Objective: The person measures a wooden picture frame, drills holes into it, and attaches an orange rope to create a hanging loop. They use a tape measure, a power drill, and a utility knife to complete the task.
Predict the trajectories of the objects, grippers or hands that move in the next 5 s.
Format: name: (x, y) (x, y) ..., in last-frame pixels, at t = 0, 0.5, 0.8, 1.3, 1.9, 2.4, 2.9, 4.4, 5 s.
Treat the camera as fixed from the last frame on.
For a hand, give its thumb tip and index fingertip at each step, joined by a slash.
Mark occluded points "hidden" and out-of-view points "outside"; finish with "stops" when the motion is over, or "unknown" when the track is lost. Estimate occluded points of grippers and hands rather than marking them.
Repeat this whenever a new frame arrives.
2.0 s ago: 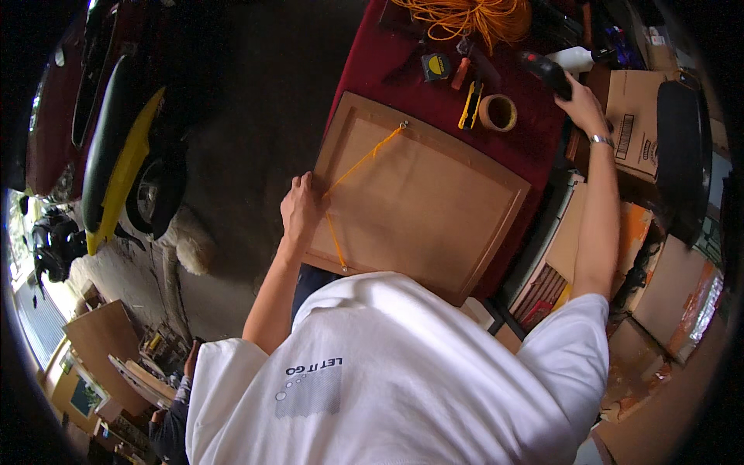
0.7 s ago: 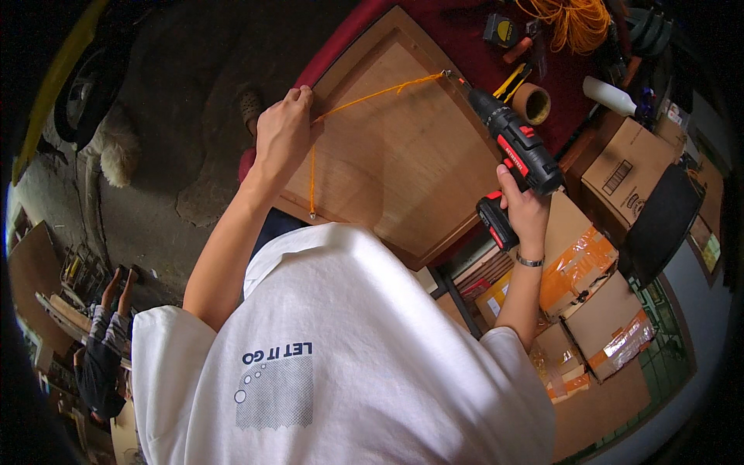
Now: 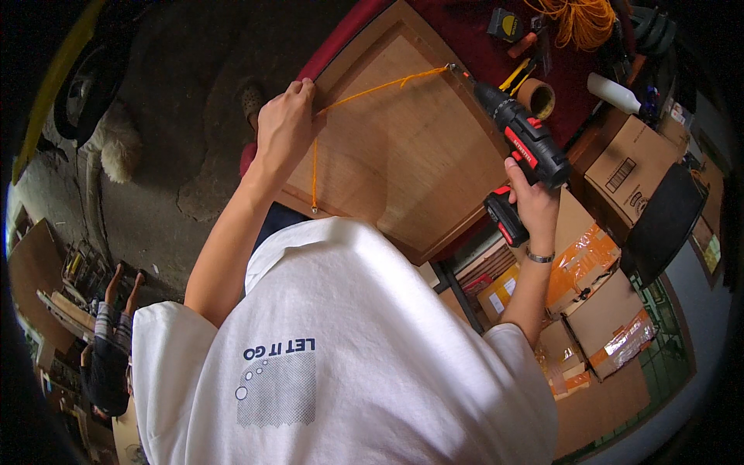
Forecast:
black and red cordless drill: (524, 138) (540, 95) (535, 97) (552, 207) (351, 285) (351, 283) (353, 281) (355, 281) (561, 153)
wooden picture frame: (393, 137) (399, 140) (399, 140) (398, 143) (412, 153) (412, 154) (410, 156) (417, 152) (423, 154)
short orange hanging cord: (321, 112) (322, 114) (316, 117) (321, 112) (341, 110) (347, 109) (345, 110) (349, 116) (351, 109)
left hand: (318, 112)/(313, 87) (321, 111)/(311, 90) (321, 111)/(311, 92) (327, 99)/(320, 84) (359, 70)/(350, 76) (361, 59)/(356, 73) (363, 60)/(359, 75) (361, 71)/(360, 68) (330, 85)/(324, 77)
right hand: (508, 161)/(513, 166) (545, 126)/(547, 102) (545, 125)/(546, 104) (548, 227)/(560, 193) (353, 302)/(363, 277) (351, 293)/(360, 283) (354, 295)/(364, 277) (389, 288)/(382, 268) (541, 168)/(567, 165)

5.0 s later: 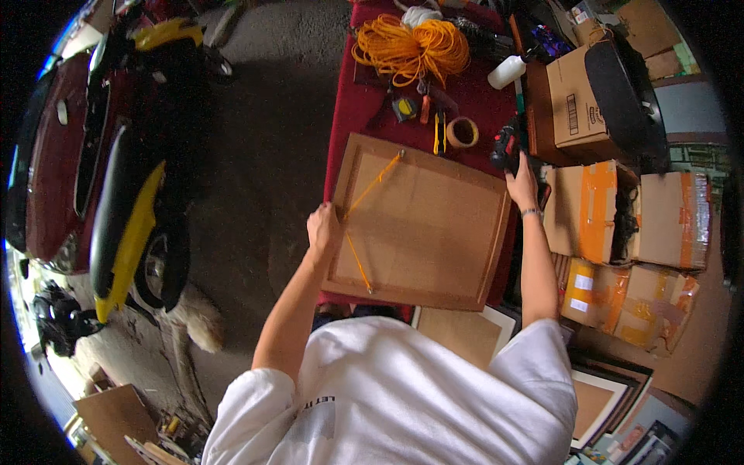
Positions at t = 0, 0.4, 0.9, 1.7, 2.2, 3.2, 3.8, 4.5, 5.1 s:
black and red cordless drill: (507, 148) (485, 125) (491, 130) stops
short orange hanging cord: (345, 216) (346, 215) (381, 184) stops
small piece of masking tape: hidden hidden hidden hidden hidden outside outside (292, 5) (291, 9)
left hand: (339, 216)/(333, 213) (339, 228)/(324, 216) (334, 244)/(323, 231) (182, 187)/(183, 192) (265, 39)/(265, 45) outside outside (289, 10)/(292, 10) (286, 10)/(292, 11)
right hand: (506, 171)/(521, 151) (494, 144)/(498, 122) (457, 171)/(460, 167) (346, 24)/(344, 27) outside (327, 1)/outside outside/(359, 4) (291, 125)/(298, 135) (301, 118)/(304, 126)

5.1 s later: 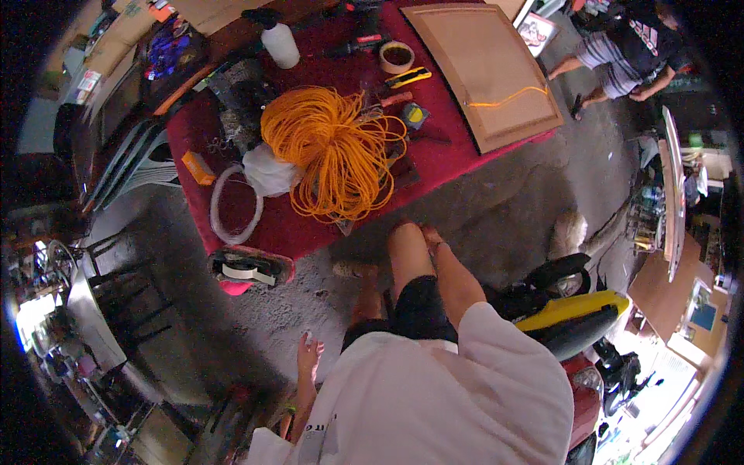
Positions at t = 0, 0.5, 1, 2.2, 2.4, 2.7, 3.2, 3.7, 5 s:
short orange hanging cord: (509, 98) (509, 98) (515, 91) (516, 88) (519, 86) (526, 91) stops
small piece of masking tape: (308, 336) (381, 218) (459, 94) (461, 93) (475, 84) (485, 79) (488, 94) (492, 92) (487, 100)
small piece of masking tape: hidden (501, 179) (477, 120) (484, 117) (487, 112) (491, 106) (490, 109) (490, 110) hidden
left hand: (315, 339)/(307, 333) (384, 242)/(377, 220) (471, 116)/(463, 92) (474, 117)/(464, 92) (481, 109)/(477, 83) (491, 105)/(486, 80) (491, 112)/(490, 94) (491, 119)/(495, 95) (485, 108)/(484, 98)
right hand: (409, 234)/(411, 228) (499, 182)/(499, 180) (479, 116)/(478, 122) (493, 117)/(494, 112) (490, 121)/(488, 113) (496, 115)/(493, 110) (497, 110)/(495, 107) (499, 111)/(493, 107) (492, 110)/(491, 112)

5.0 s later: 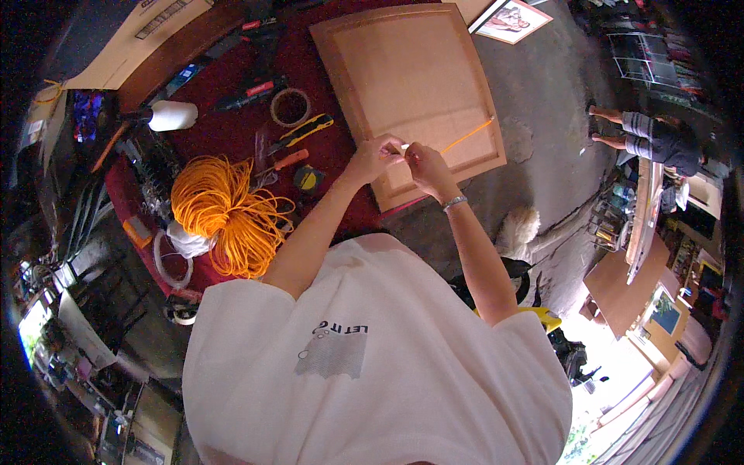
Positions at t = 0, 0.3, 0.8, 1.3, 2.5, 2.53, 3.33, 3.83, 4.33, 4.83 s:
short orange hanging cord: (449, 146) (449, 150) (444, 154) (455, 143) (431, 146) (430, 146) (435, 146) (430, 158) (430, 161) (423, 157)
small piece of masking tape: (405, 146) (403, 141) (400, 131) (490, 170) (462, 134) (461, 134) (466, 134) (463, 136) (467, 149) hidden
left hand: (400, 157)/(401, 143) (404, 161)/(408, 144) (391, 148)/(395, 135) (464, 149)/(451, 141) (467, 134)/(462, 129) (466, 135)/(461, 131) (466, 133)/(457, 134) (457, 133)/(457, 138) (469, 136)/(466, 143) (467, 140)/(457, 145)
right hand: (410, 156)/(410, 158) (410, 159)/(411, 158) (443, 144)/(443, 140) (495, 171)/(491, 168) (459, 130)/(459, 134) (459, 131)/(459, 134) (472, 131)/(465, 133) (472, 127)/(468, 129) (471, 153)/(465, 160) (499, 145)/(491, 150)

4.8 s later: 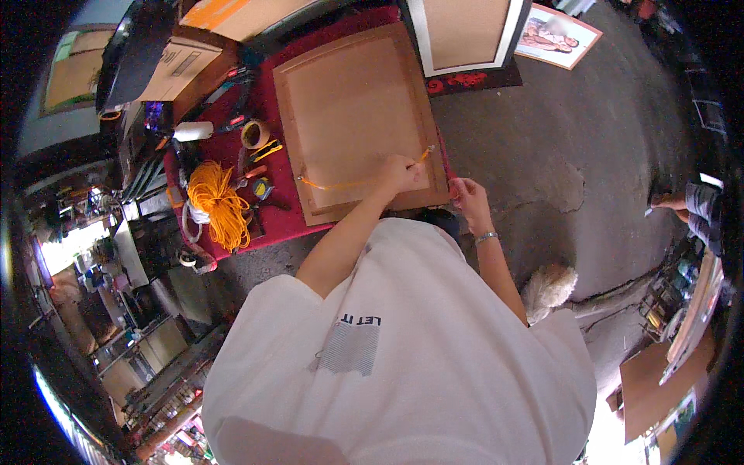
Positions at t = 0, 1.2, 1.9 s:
wooden picture frame: (358, 121) (367, 138) (485, 153)
short orange hanging cord: (366, 181) (359, 170) (514, 226)
left hand: (421, 170)/(414, 174) (311, 168)/(300, 155) (388, 126)/(400, 131)
right hand: (456, 179)/(449, 183) (350, 170)/(368, 180) (496, 266)/(528, 235)

